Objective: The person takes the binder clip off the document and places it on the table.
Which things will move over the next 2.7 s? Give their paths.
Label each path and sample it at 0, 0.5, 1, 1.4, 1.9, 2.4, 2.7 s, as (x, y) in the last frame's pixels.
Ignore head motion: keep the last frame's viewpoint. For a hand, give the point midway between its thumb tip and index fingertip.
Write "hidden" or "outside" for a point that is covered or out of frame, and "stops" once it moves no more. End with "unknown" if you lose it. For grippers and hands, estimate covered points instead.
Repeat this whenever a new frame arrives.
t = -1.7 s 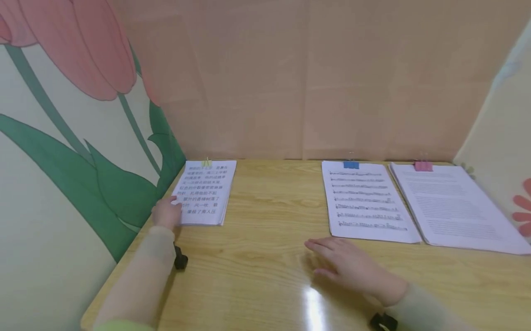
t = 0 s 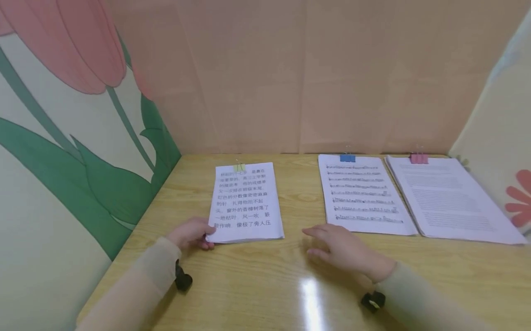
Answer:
paper stack with large Chinese text: (245, 201) (267, 216) (267, 219) (267, 220) (267, 219) (270, 215) (282, 221)
yellow binder clip: (240, 167) (262, 176) (261, 178) (261, 178) (262, 177) (263, 166) (275, 165)
left hand: (225, 231) (243, 251) (244, 199) (248, 176) (250, 177) (252, 171) (262, 171)
right hand: (315, 242) (313, 266) (315, 273) (315, 277) (314, 274) (315, 240) (315, 194)

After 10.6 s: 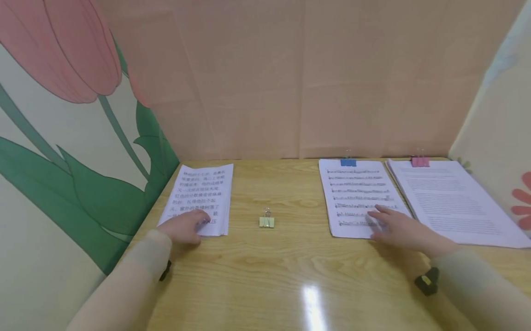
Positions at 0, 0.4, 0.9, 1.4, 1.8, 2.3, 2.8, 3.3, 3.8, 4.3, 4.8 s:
sheet music stack: (363, 197) (365, 197) (344, 215) (334, 225) (332, 232) (332, 232) (333, 233) (330, 233) (330, 234) (331, 232) (331, 228)
blue binder clip: (348, 162) (352, 161) (331, 174) (322, 182) (320, 186) (321, 186) (321, 185) (317, 186) (318, 186) (320, 182) (320, 175)

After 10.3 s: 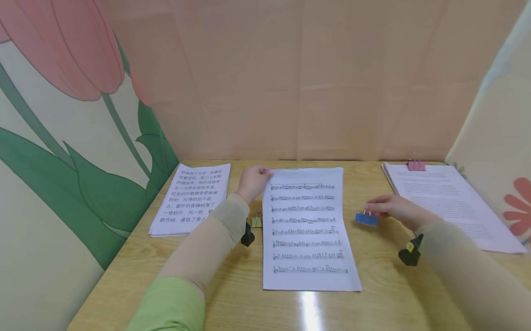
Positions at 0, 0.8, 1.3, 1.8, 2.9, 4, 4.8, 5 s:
sheet music stack: hidden (309, 228) (308, 228) (308, 229) (306, 232) (304, 230) (296, 221) (290, 214)

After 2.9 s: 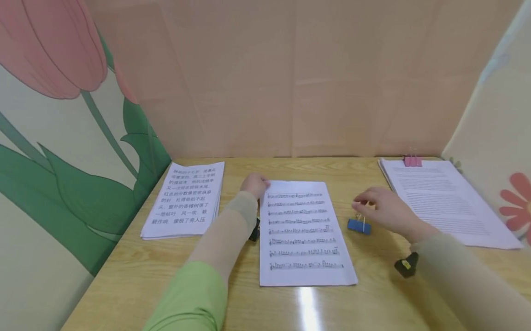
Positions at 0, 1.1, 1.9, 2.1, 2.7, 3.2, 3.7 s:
sheet music stack: (303, 231) (301, 231) (292, 221) (286, 214) (271, 201) (266, 196) (266, 196)
left hand: (279, 183) (308, 240) (296, 263) (290, 254) (273, 236) unknown

